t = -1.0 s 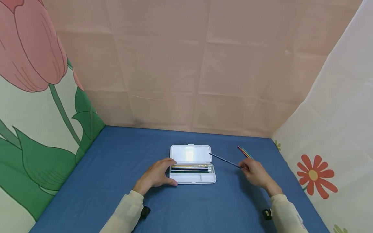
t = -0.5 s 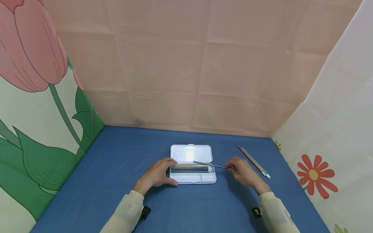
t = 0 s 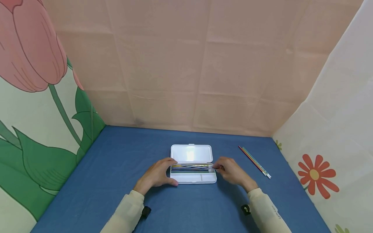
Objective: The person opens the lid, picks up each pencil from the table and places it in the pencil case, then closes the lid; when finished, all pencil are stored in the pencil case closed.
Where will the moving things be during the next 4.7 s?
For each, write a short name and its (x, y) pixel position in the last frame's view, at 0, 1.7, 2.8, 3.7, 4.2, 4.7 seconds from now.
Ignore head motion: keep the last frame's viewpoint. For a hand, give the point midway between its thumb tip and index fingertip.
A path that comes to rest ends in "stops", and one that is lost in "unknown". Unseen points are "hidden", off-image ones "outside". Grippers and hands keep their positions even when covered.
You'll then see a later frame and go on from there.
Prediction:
dark blue pencil: (200, 167) (191, 169) (191, 169) hidden hidden hidden
right hand: (213, 169) (203, 171) (225, 162) (241, 162) (247, 162) (248, 164)

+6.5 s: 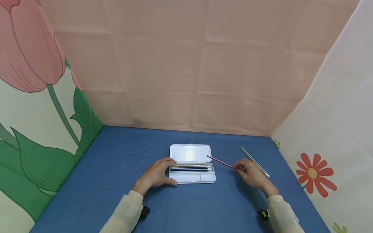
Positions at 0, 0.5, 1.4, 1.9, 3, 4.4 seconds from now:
red pencil: (225, 164) (210, 166) (192, 168) stops
right hand: (233, 169) (219, 170) (203, 169) (199, 169) (201, 164) (240, 162)

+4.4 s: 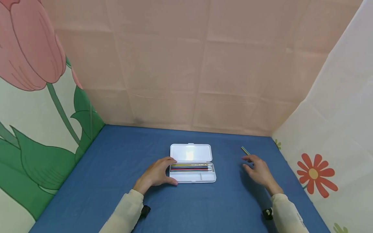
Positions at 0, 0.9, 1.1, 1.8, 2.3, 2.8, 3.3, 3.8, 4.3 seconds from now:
yellow pencil: (245, 151) (245, 151) (255, 162) (251, 162) (245, 164) (235, 161) (221, 164) (209, 166) (195, 166)
right hand: (241, 162) (251, 165) (251, 165) (251, 168) (250, 170) (240, 167) (228, 167) (217, 168) (207, 167)

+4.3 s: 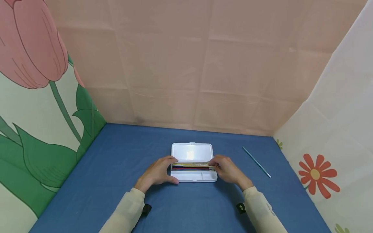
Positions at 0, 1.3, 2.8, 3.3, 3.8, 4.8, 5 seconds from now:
right hand: (208, 167) (197, 167) (226, 161) (239, 161) (246, 160) (255, 166) (256, 166)

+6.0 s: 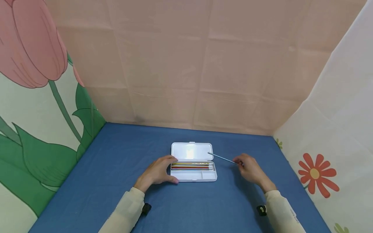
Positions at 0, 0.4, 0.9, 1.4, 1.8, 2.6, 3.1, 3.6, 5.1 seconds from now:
white plastic pencil case: (194, 162) (193, 162) (193, 162) (193, 162) (193, 162) (193, 162) (193, 162) (194, 161) (194, 171)
light blue pencil: (225, 159) (210, 161) (195, 163) (192, 164) (191, 164) (192, 165) (192, 165) (192, 165) hidden
right hand: (233, 163) (219, 163) (205, 163) (198, 163) (197, 163) (210, 149) (211, 149) (210, 146) (211, 166)

